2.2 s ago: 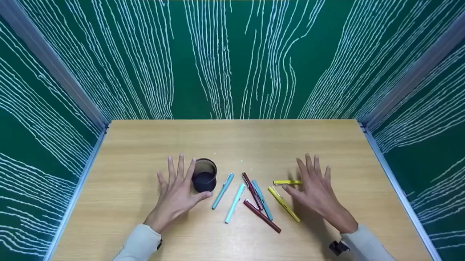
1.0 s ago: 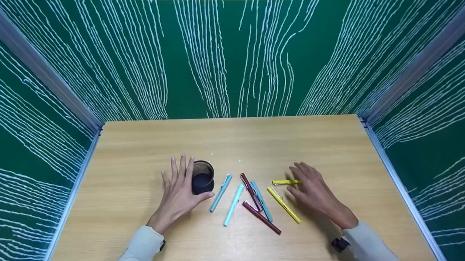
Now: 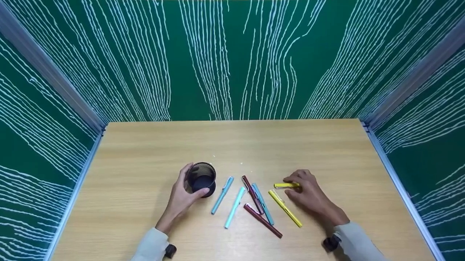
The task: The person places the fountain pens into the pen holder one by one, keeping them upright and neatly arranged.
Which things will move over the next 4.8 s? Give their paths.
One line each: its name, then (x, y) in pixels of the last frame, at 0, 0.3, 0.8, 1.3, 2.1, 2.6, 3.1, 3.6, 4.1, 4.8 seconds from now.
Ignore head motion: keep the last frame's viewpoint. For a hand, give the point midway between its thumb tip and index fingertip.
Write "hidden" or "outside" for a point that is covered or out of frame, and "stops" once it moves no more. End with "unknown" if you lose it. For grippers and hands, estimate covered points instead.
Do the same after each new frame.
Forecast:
yellow fountain pen: (291, 186) (291, 186) (290, 182) (281, 171) (260, 167) (248, 165) (230, 162) (221, 158) (211, 166) (211, 176)
right hand: (294, 185) (293, 186) (292, 181) (286, 170) (268, 163) (256, 161) (240, 157) (231, 154) (221, 162) (221, 174)

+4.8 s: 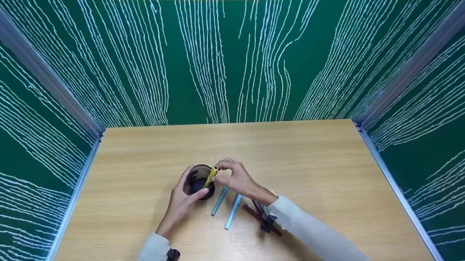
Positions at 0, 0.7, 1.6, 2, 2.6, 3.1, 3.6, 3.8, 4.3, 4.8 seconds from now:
yellow fountain pen: (284, 207) (284, 207) (284, 207) (284, 207) (284, 207) (283, 205) (282, 205) (282, 205) (283, 193) (278, 182)
right hand: (220, 175) (229, 173) (268, 173) (277, 181) (286, 194) (286, 200) (286, 201) (287, 201) (288, 191) (285, 181)

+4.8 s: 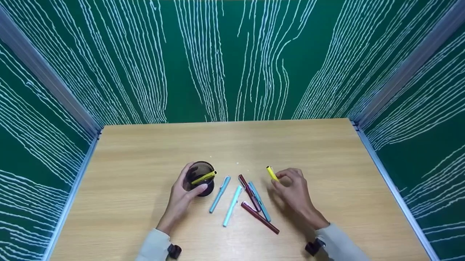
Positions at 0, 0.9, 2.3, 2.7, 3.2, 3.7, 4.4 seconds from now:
yellow fountain pen: (275, 178) (266, 169) (236, 156) (228, 155) (220, 155) (216, 163) (204, 174)
right hand: (282, 179) (275, 165) (247, 153) (238, 152) (231, 152) (227, 160) (227, 164)

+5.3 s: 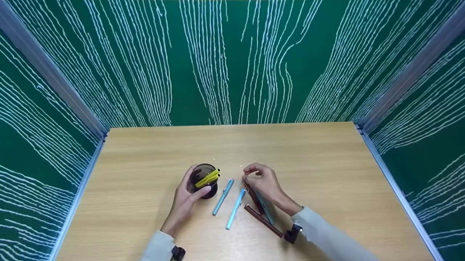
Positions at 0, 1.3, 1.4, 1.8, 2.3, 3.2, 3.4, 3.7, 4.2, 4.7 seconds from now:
blue fountain pen: (264, 206) (263, 205) (263, 205) (265, 205) (265, 194) (269, 194) (270, 191) (273, 184) (269, 178) (263, 174)
right hand: (252, 173) (265, 191) (265, 191) (268, 191) (272, 191) (275, 193) (276, 190) (279, 184) (277, 178) (271, 175)

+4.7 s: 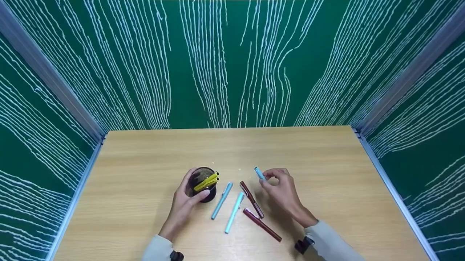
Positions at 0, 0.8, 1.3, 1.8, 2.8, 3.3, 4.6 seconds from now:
blue fountain pen: (262, 178) (252, 175) (246, 169) (242, 164) (224, 159) (215, 164) (207, 176)
right hand: (270, 178) (263, 172) (258, 165) (255, 160) (237, 154) (228, 160) (241, 172)

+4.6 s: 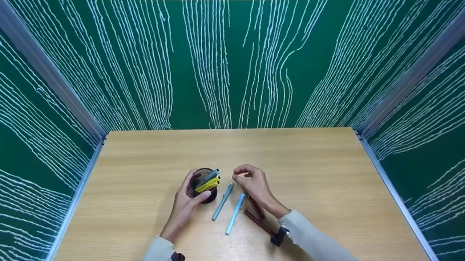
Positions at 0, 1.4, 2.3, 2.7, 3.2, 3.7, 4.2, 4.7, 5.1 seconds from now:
maroon fountain pen: (254, 205) (251, 197) (257, 193) (262, 194) (264, 197) (268, 188) (270, 190) (264, 187) (256, 184)
right hand: (242, 173) (255, 187) (264, 190) (269, 193) (270, 195) (275, 188) (277, 180) (272, 180) (267, 178)

